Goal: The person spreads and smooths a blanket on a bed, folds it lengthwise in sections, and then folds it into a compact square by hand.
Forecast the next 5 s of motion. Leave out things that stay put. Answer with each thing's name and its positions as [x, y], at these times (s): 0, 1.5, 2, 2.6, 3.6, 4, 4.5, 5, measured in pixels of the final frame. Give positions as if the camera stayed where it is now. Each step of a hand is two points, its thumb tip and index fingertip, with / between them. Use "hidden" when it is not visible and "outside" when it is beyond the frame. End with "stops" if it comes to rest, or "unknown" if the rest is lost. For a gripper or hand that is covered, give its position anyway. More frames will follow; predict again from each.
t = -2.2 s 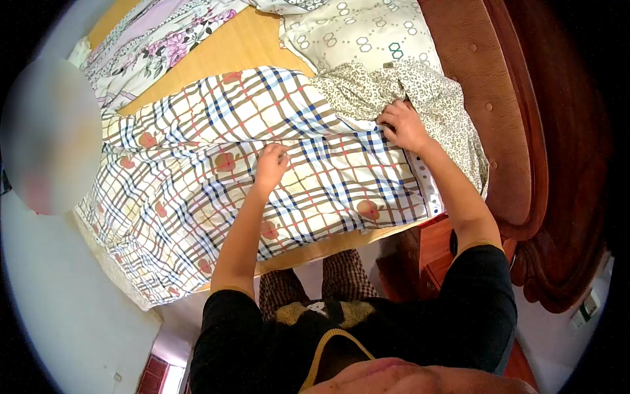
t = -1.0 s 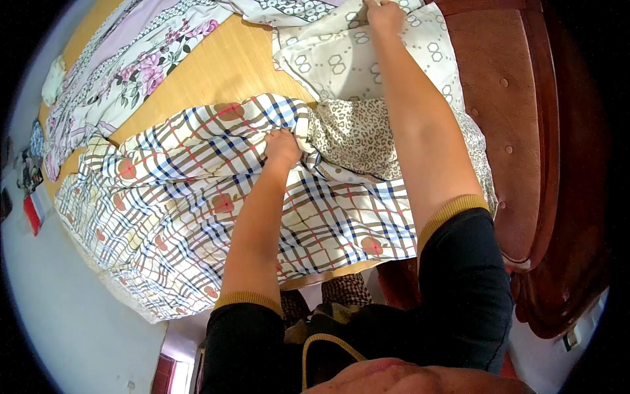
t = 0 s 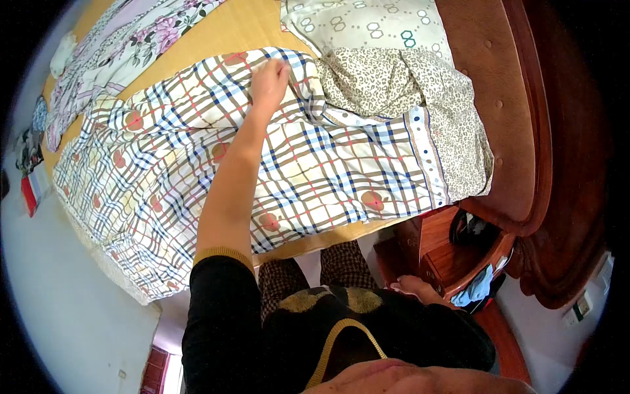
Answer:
plaid blanket with apple prints and leopard-print ends: [256, 163] [242, 205] [298, 136] [316, 122] [253, 188] [239, 204] [254, 215] [296, 227]
left hand: [294, 70]/[288, 68] [266, 137]/[271, 108] unknown
right hand: [395, 277]/[396, 281] [380, 105]/[355, 103] unknown

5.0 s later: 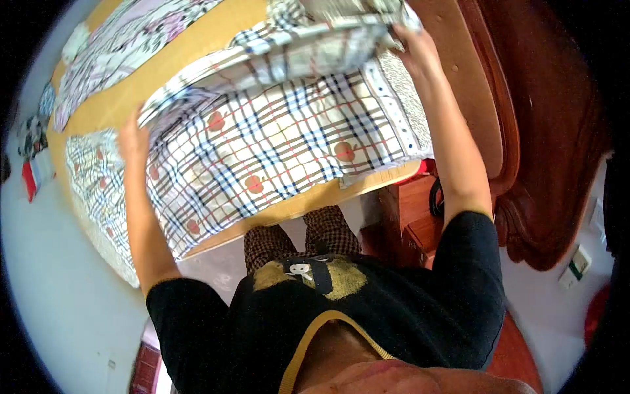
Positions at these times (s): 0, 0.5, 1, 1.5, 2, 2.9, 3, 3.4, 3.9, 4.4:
plaid blanket with apple prints and leopard-print ends: [261, 128] [262, 133] [256, 126] [301, 98] [356, 76] [310, 114] [292, 118] [255, 138] [226, 161] [209, 190]
left hand: [151, 121]/[147, 104] [283, 199]/[299, 183] [273, 207]/[287, 196] [343, 17]/[314, 1] outside [335, 133]/[334, 124] [313, 165]/[315, 149] [273, 193]/[280, 190] [216, 184]/[218, 177] [185, 202]/[190, 199]
right hand: [397, 26]/[398, 19] [424, 98]/[423, 95] [420, 75]/[421, 78] [356, 139]/[347, 132] [424, 110]/[419, 97] [446, 126]/[442, 125] [453, 130]/[447, 127] [440, 125]/[436, 127] [436, 134]/[436, 136] [245, 212]/[235, 202]

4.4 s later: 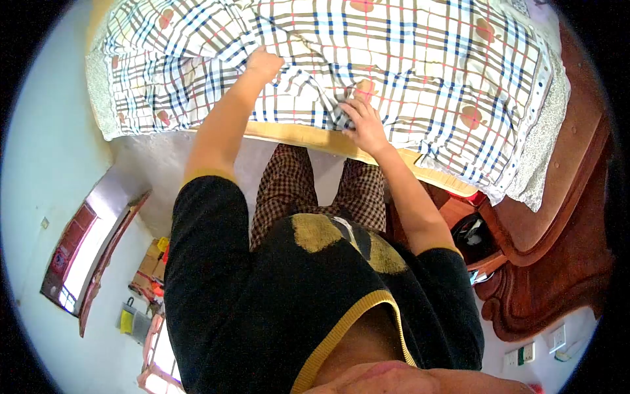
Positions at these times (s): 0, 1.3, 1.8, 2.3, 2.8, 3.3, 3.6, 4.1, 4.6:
plaid blanket with apple prints and leopard-print ends: [320, 74] [240, 55] [232, 50] [193, 60] [155, 83] [147, 74] [133, 80] [110, 82] [94, 98]
left hand: [269, 65]/[275, 66] [198, 85]/[185, 79] [196, 86]/[183, 79] [192, 87]/[186, 76] [139, 105]/[142, 101] [128, 96]/[122, 92] [127, 96]/[123, 93] [120, 98]/[122, 95] [95, 122]/[101, 113]
right hand: [349, 127]/[347, 109] [294, 73]/[299, 61] [294, 75]/[299, 61] [183, 13]/[198, 6] [156, 108]/[158, 102] [139, 91]/[145, 92] [112, 45]/[117, 41] [90, 124]/[92, 119] [93, 140]/[97, 136]

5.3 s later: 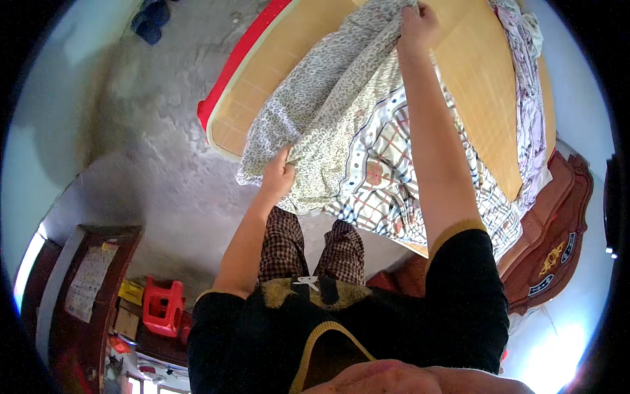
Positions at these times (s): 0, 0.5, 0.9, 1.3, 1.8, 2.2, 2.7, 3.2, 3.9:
plaid blanket with apple prints and leopard-print ends: [399, 167] [393, 161] [404, 161] [414, 162] [403, 167] [403, 183] [405, 192] [408, 197] [426, 197]
left hand: [290, 167]/[291, 146] [293, 129]/[272, 111] [290, 128]/[280, 113] [266, 108]/[250, 90] [249, 108]/[234, 88] [257, 137]/[232, 117] [254, 141]/[228, 123] [240, 120]/[213, 106] [353, 142]/[366, 126]
right hand: [398, 3]/[396, 7] [374, 7]/[376, 11] outside [363, 34]/[366, 25] [335, 123]/[343, 106] [371, 189]/[374, 183] [390, 207]/[393, 204] [382, 227]/[386, 221] [435, 194]/[443, 190]

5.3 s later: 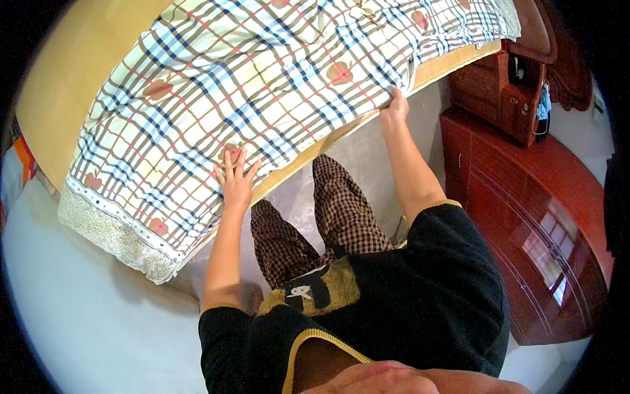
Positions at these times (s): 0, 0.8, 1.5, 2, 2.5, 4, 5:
plaid blanket with apple prints and leopard-print ends: [266, 89] [259, 53] [233, 81] [195, 123] [198, 138] [342, 38] [347, 18]
left hand: [244, 179]/[259, 162] [148, 72]/[139, 58] [152, 112]/[137, 103] [163, 256]/[161, 270] [145, 282]/[143, 273] [209, 149]/[183, 149] [320, 131]/[321, 103]
right hand: [391, 86]/[392, 85] [363, 21]/[370, 6] [252, 10]/outside [230, 113]/[210, 102] [200, 116]/[195, 99] [353, 103]/[347, 97] [345, 47]/[340, 39]

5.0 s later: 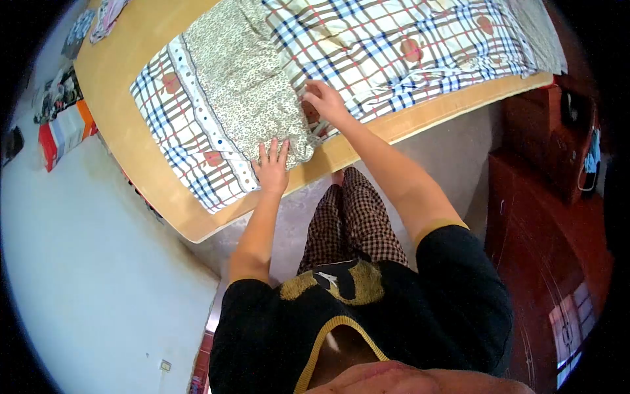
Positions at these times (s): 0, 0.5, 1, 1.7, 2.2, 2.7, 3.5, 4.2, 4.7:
plaid blanket with apple prints and leopard-print ends: [320, 59] [289, 79] [311, 60] [415, 21] [465, 18] [434, 20] [344, 46] [316, 64] [315, 70]
left hand: [284, 166]/[286, 143] [282, 170]/[285, 147] [296, 159]/[290, 138] [440, 90]/[443, 68] [480, 85]/[476, 65] [492, 88]/[487, 72] [415, 74]/[379, 81] [379, 101]/[370, 94] [368, 97]/[344, 75]
right hand: [306, 94]/[309, 82] [225, 77]/[233, 48] [304, 116]/[313, 85] [498, 70]/[497, 69] [538, 41]/[540, 43] [513, 39]/[504, 25] [434, 78]/[427, 70] outside [431, 2]/outside

